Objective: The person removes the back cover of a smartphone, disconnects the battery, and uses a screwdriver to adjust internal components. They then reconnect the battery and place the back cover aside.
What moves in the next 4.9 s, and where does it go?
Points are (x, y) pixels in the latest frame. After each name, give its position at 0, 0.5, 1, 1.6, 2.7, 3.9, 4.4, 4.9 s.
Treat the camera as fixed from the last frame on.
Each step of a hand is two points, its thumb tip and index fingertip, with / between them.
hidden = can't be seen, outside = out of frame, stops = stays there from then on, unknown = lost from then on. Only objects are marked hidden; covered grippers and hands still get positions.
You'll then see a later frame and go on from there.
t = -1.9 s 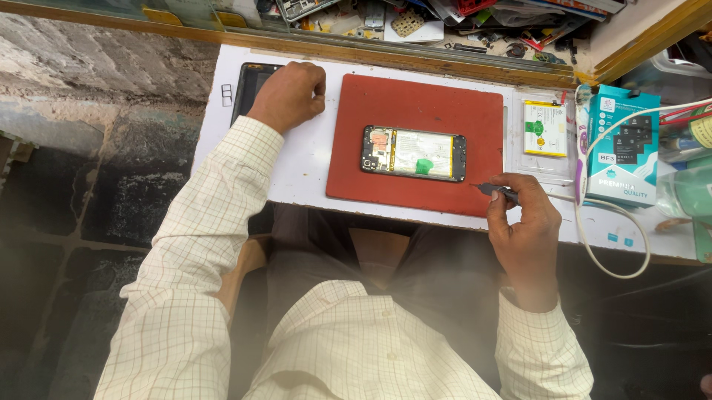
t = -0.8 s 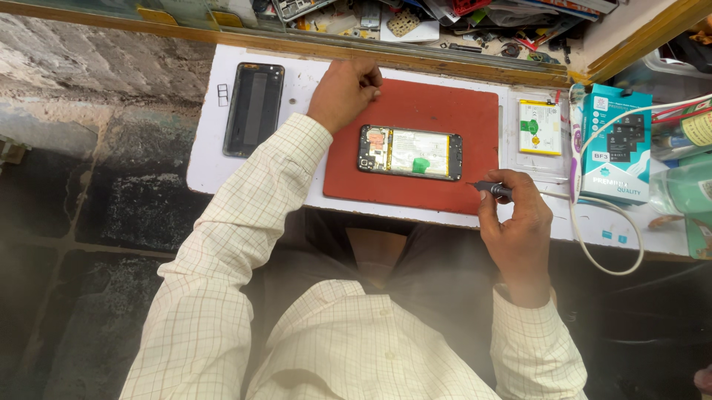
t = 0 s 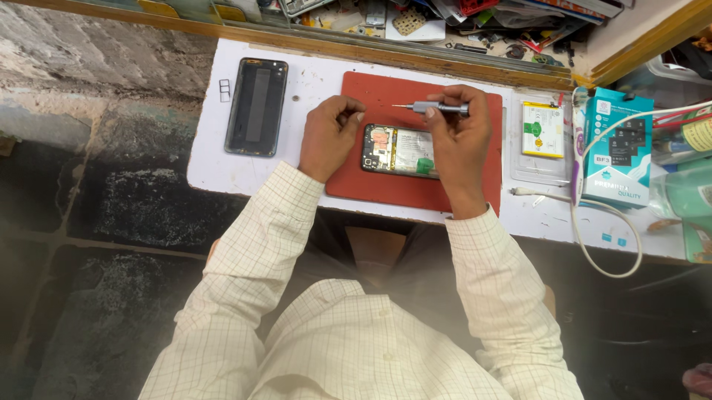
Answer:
grey precision screwdriver: (434, 107) (423, 104) (444, 113) (441, 118) (447, 116) (413, 143) (457, 141) (434, 157)
left hand: (360, 113)/(362, 110) (363, 111)/(363, 108) (387, 104)/(388, 105) (387, 108)/(387, 111) (394, 117)/(392, 117) (337, 164)/(346, 159) (378, 182)/(370, 119) (378, 173)/(392, 157)
right hand: (429, 108)/(446, 93) (419, 104)/(431, 91) (442, 113)/(462, 101) (437, 119)/(458, 106) (443, 121)/(483, 98) (407, 152)/(429, 119) (450, 148)/(487, 124) (428, 164)/(452, 134)

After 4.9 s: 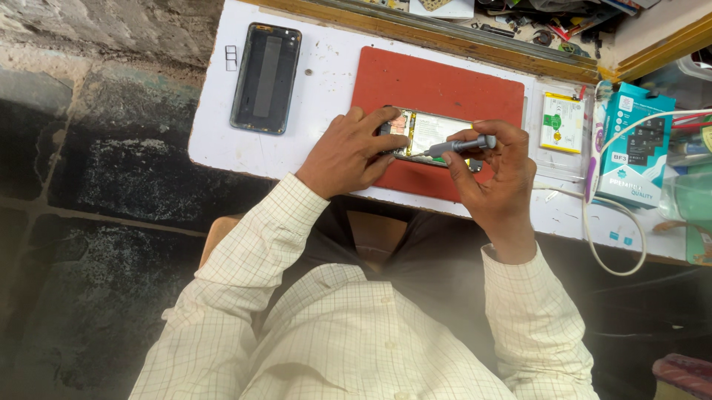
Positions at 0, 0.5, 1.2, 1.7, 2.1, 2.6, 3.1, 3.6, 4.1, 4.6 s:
grey precision screwdriver: (456, 147) (448, 146) (448, 145) (446, 145) (443, 144) (437, 141) (426, 134) stops
right hand: (447, 154)/(479, 124) (439, 153)/(468, 125) (440, 153)/(469, 124) (438, 151)/(464, 124) (437, 151)/(462, 123) (430, 150)/(445, 112) (419, 145)/(442, 113) (415, 146)/(438, 118) stops

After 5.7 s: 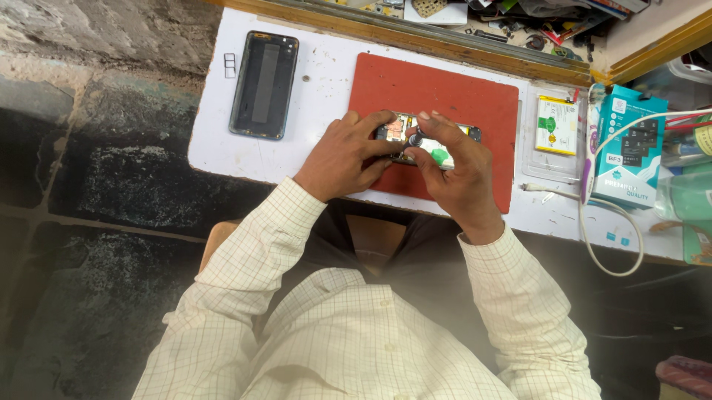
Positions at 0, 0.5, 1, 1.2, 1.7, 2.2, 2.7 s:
grey precision screwdriver: (415, 139) (426, 137) (439, 85) (433, 82) (449, 94) (449, 108) (448, 112)
left hand: (389, 165)/(401, 148) (387, 166)/(400, 145) (379, 140)/(379, 124) (378, 135)/(371, 127) (379, 106)/(381, 98) (387, 109)/(395, 107) (390, 113)/(388, 114)
right hand: (407, 150)/(421, 120) (413, 149)/(442, 115) (431, 88)/(465, 72) (426, 84)/(456, 71) (451, 93)/(487, 82) (457, 107)/(492, 99) (454, 112)/(492, 100)

